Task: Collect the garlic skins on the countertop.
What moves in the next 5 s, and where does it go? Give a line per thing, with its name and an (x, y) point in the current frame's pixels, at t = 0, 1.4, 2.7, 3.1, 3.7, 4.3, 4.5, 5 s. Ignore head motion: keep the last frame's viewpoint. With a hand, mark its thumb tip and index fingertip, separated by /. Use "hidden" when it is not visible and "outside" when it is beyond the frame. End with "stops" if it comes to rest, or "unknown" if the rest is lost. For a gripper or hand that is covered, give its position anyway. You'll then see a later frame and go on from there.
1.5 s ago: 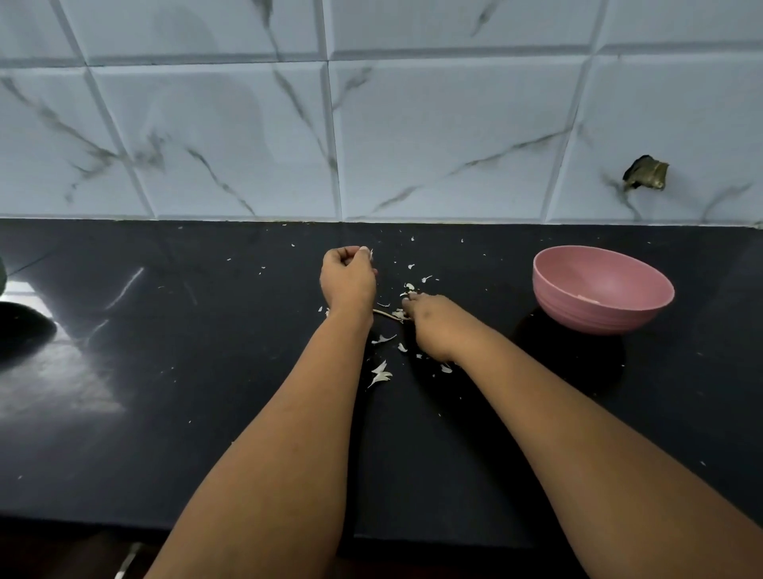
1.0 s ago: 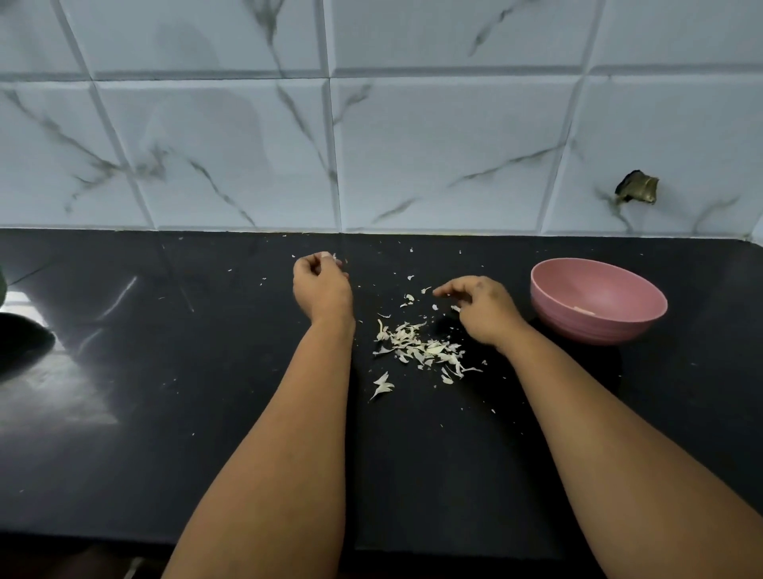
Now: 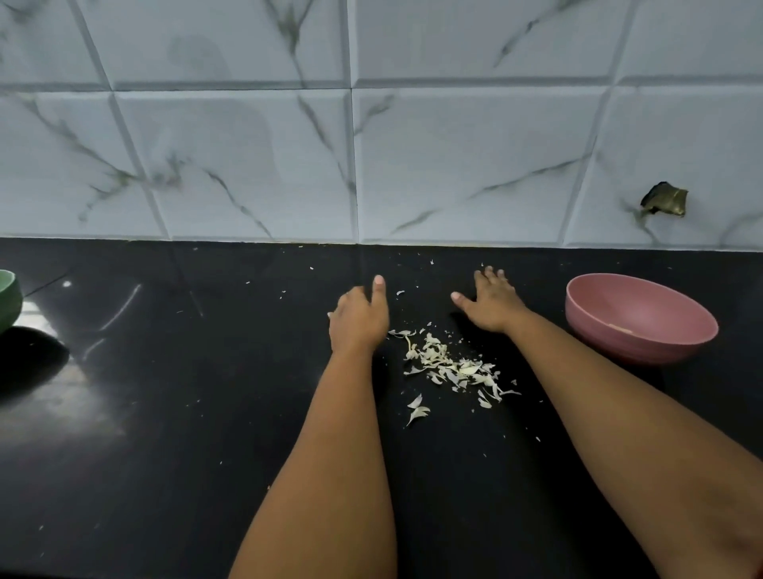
pile of white garlic skins: (453, 367) (462, 385) (427, 387) (427, 387) (427, 387) (427, 387) (421, 374) (441, 367)
left hand: (377, 277)/(366, 292) (418, 300)/(424, 335) (332, 336)/(349, 351) (308, 331)/(334, 331) (317, 326)/(344, 329) (368, 352)/(350, 385) (306, 346)/(336, 355) (311, 339)/(342, 342)
right hand: (453, 297)/(478, 276) (415, 346)/(403, 355) (491, 327)/(505, 308) (423, 295)/(415, 295) (390, 333)/(367, 332) (441, 357)/(404, 339) (374, 422)/(362, 378) (419, 378)/(469, 292)

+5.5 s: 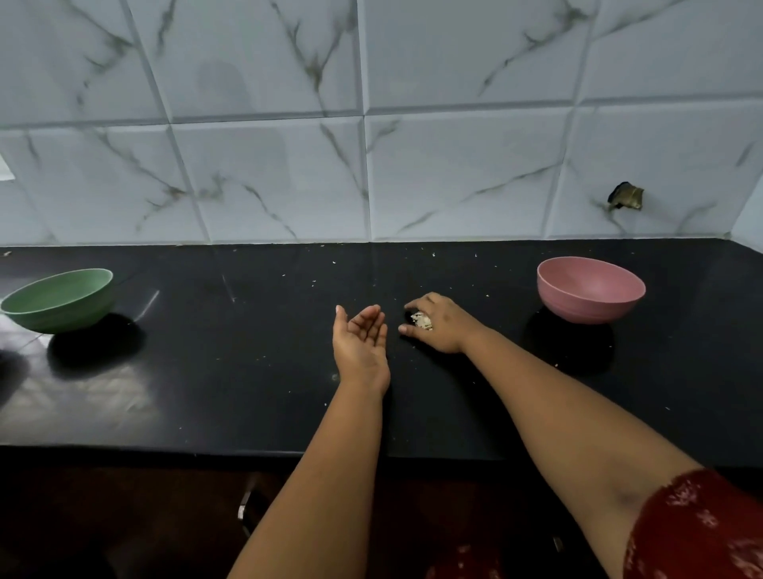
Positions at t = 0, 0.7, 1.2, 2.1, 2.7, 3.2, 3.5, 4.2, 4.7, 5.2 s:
pile of white garlic skins: (422, 320) (428, 317) (433, 315) (399, 339) (374, 340) (340, 343) (306, 344) (323, 352) (369, 392) (436, 539)
left hand: (344, 308)/(378, 309) (342, 312)/(377, 310) (389, 320)/(415, 308) (392, 314)/(412, 303) (358, 322)/(371, 302) (325, 326)/(337, 304) (289, 326)/(302, 303) (311, 338)/(323, 312) (357, 373)/(383, 347) (428, 493)/(475, 485)
right hand: (399, 328)/(407, 304) (443, 323)/(417, 321) (426, 310)/(428, 296) (401, 309)/(396, 304) (427, 341)/(457, 315) (414, 329)/(420, 309) (368, 330)/(374, 323) (414, 298)/(423, 294) (406, 338)/(395, 336) (458, 348)/(441, 340)

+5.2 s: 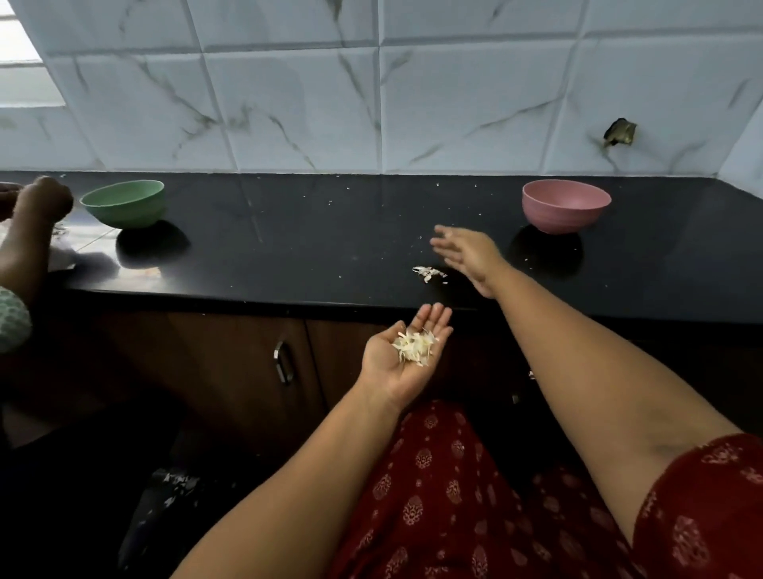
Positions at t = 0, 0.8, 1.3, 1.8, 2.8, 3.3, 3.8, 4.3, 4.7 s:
pile of white garlic skins: (415, 346) hidden hidden (408, 353) (402, 353) (392, 349) hidden hidden hidden
right hand: (445, 238)/(433, 235) (429, 232)/(414, 242) (410, 279)/(389, 284) (411, 335)/(385, 324) (388, 329)/(383, 309) (380, 346)/(361, 319) (427, 231)/(432, 221) (436, 222)/(462, 207) (386, 286)/(388, 260)

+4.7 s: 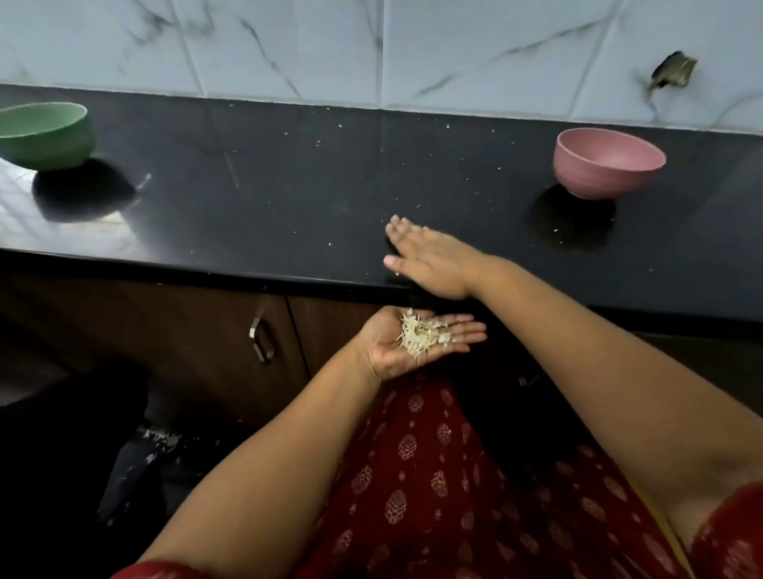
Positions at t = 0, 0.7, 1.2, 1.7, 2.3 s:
pile of white garlic skins: hidden hidden (382, 342) (278, 393) (147, 572)
right hand: (388, 256)/(391, 222) (408, 252)/(428, 222) (373, 323)/(360, 290) (239, 355)/(268, 331) (127, 498)/(134, 493)

